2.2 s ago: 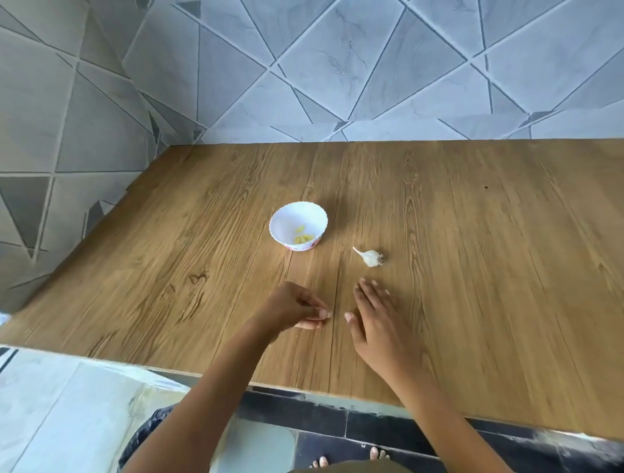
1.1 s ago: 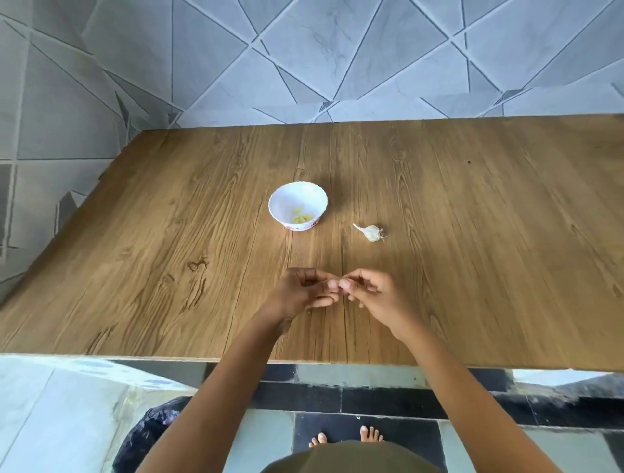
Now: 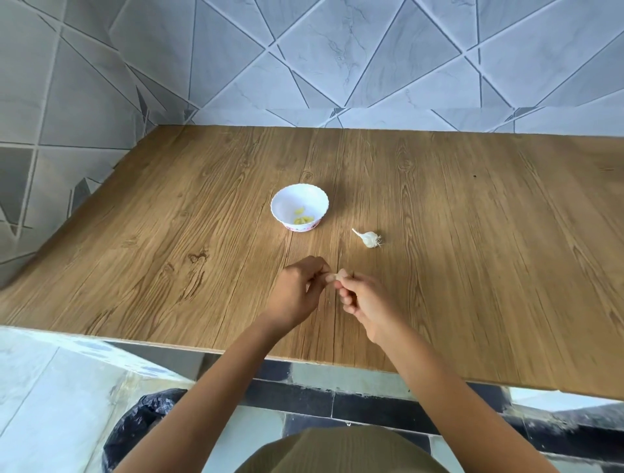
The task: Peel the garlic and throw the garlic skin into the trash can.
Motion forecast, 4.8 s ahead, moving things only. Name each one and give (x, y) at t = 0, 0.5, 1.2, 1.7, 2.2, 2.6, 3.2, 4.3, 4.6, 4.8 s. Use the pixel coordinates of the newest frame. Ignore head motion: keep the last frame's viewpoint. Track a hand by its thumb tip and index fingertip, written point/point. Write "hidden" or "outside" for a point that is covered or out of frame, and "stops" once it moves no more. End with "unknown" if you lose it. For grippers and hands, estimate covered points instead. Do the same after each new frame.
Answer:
left hand: (329, 272)/(325, 280) (330, 279)/(335, 282) (333, 278)/(333, 273) (332, 284)/(332, 276) (319, 282)/(318, 277) (319, 278)/(320, 279) (316, 268)/(312, 282) (321, 279)/(323, 283) (316, 275)/(315, 276) (316, 277)/(315, 279)
right hand: (336, 273)/(332, 285) (337, 269)/(332, 283) (340, 268)/(343, 287) (339, 268)/(341, 288) (330, 278)/(326, 283) (329, 280)/(329, 274) (336, 276)/(335, 274) (333, 281)/(329, 279) (334, 281)/(334, 274) (334, 280)/(332, 272)

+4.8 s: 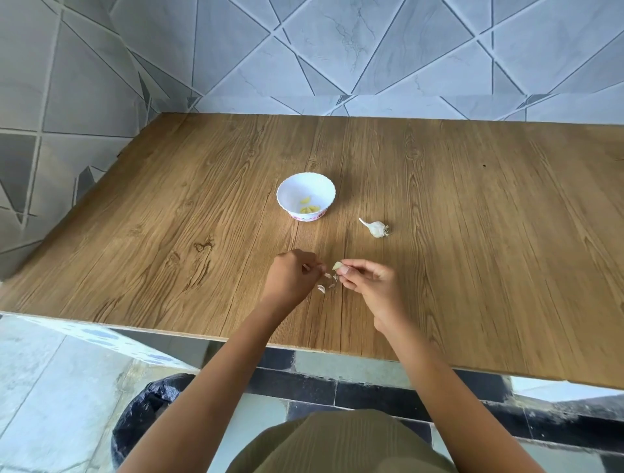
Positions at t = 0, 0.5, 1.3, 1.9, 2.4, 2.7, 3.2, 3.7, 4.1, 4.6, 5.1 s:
small garlic clove: (337, 265) (334, 264) (331, 266) (329, 263) (330, 264) (323, 260) (279, 240) stops
bunch of garlic skin flakes: (327, 284) (327, 284) (327, 284) (327, 284) (327, 284) (327, 284) (327, 284) (327, 284) (324, 291) (349, 287) (375, 283)
left hand: (323, 267)/(322, 268) (333, 269)/(332, 260) (327, 268)/(331, 263) (322, 261)/(328, 256) (326, 260)/(328, 259) (317, 259)/(320, 255) (281, 241)/(278, 239) (323, 275)/(341, 268) (317, 293)/(337, 288) (345, 263)/(354, 259) (369, 263)/(376, 263)
right hand: (341, 270)/(340, 262) (336, 267)/(336, 260) (331, 275)/(333, 265) (331, 274)/(334, 263) (329, 274)/(332, 267) (340, 270)/(338, 269) (355, 280)/(366, 265) (356, 280)/(364, 265) (357, 281)/(365, 266) (379, 260)/(360, 257) (375, 264)/(367, 262)

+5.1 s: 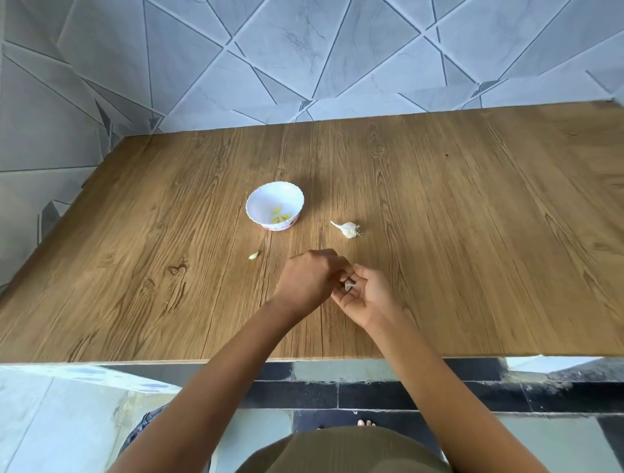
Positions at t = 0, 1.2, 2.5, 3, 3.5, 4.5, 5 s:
bunch of garlic skin flakes: (348, 285) (357, 287) (346, 281) (351, 280) (349, 288) (337, 294) (294, 296)
left hand: (341, 266)/(349, 264) (301, 284)/(314, 284) (331, 272)/(343, 269) (325, 267)/(327, 264) (298, 309)/(305, 300) (331, 275)/(334, 273) (238, 298)/(239, 282)
right hand: (348, 265)/(339, 264) (359, 267)/(339, 262) (343, 263)/(334, 261) (351, 260)/(334, 257) (351, 268)/(332, 263) (341, 275)/(323, 272) (296, 275)/(275, 278)

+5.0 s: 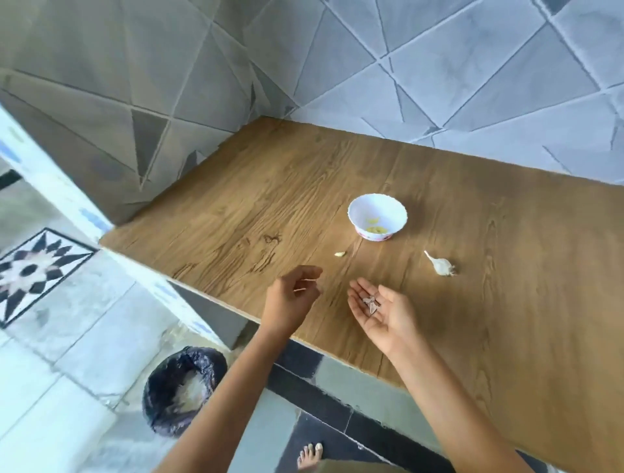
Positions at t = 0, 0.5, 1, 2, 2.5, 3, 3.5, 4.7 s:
small garlic clove: (339, 254) (339, 254) (339, 254) (339, 254) (339, 254) (339, 254) (339, 254) (359, 215)
bunch of garlic skin flakes: (371, 305) (204, 339) (130, 364) hidden hidden hidden hidden hidden
left hand: (316, 286)/(322, 273) (155, 369)/(151, 356) (86, 379)/(89, 372) (176, 376)/(185, 370) (174, 394)/(178, 393) (128, 382)/(123, 376) (143, 346)/(135, 322) (365, 210)/(370, 212)
right hand: (374, 287)/(354, 282) (199, 323)/(178, 333) (130, 351)/(117, 361) (188, 361)/(178, 381) (183, 362)/(181, 375) (158, 366)/(168, 348) (187, 334)/(204, 306) (426, 294)/(448, 277)

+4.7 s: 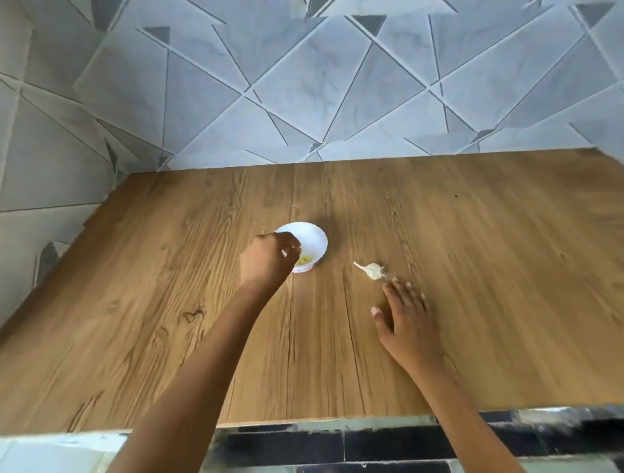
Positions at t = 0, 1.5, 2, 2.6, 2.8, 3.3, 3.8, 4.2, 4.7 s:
white garlic bulb: (373, 270) (382, 258) (384, 265) (375, 264) stops
small garlic clove: hidden hidden (362, 254) (353, 287) (355, 296) (336, 331) (338, 327) (344, 315) (339, 320)
left hand: (289, 246)/(295, 246) (378, 256)/(383, 258) (363, 256)/(363, 259) (350, 294)/(351, 293) (352, 297)/(353, 296) (334, 326)/(335, 330) (339, 327)/(339, 328) (344, 315)/(345, 318) (338, 321)/(341, 327)
right hand: (377, 307)/(386, 279) (390, 257)/(383, 255) (389, 260)/(386, 254) (359, 284)/(354, 280) (357, 295)/(353, 294) (365, 320)/(364, 303) (364, 322)/(360, 304) (347, 318)/(342, 322) (338, 319)/(347, 327)

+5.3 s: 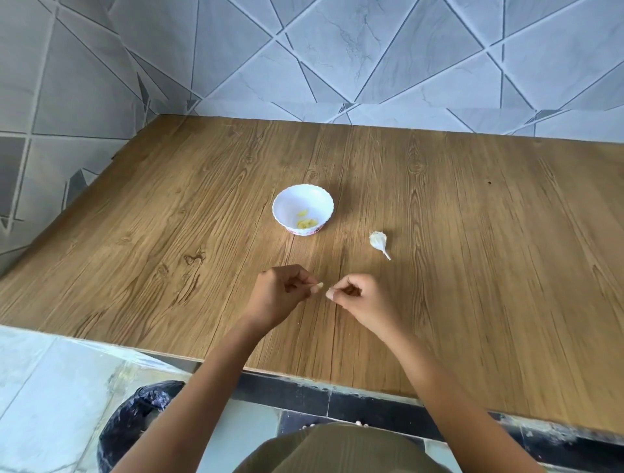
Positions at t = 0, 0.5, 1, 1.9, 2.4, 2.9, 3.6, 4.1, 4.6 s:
small garlic clove: (320, 286) (322, 288) (324, 285) (325, 284) (324, 284) (330, 281) (330, 284) (274, 259) (269, 262)
left hand: (318, 287)/(313, 287) (319, 292)/(320, 288) (319, 282)/(321, 288) (321, 281)/(324, 284) (322, 280)/(324, 284) (311, 277)/(316, 280) (324, 283)/(327, 284) (270, 258)/(267, 262) (306, 288)/(317, 282)
right hand: (326, 293)/(330, 297) (323, 285)/(321, 289) (333, 283)/(328, 282) (327, 286)/(324, 285) (325, 286)/(324, 283) (332, 286)/(330, 275) (334, 285)/(329, 281) (339, 296)/(341, 273) (340, 299)/(347, 274)

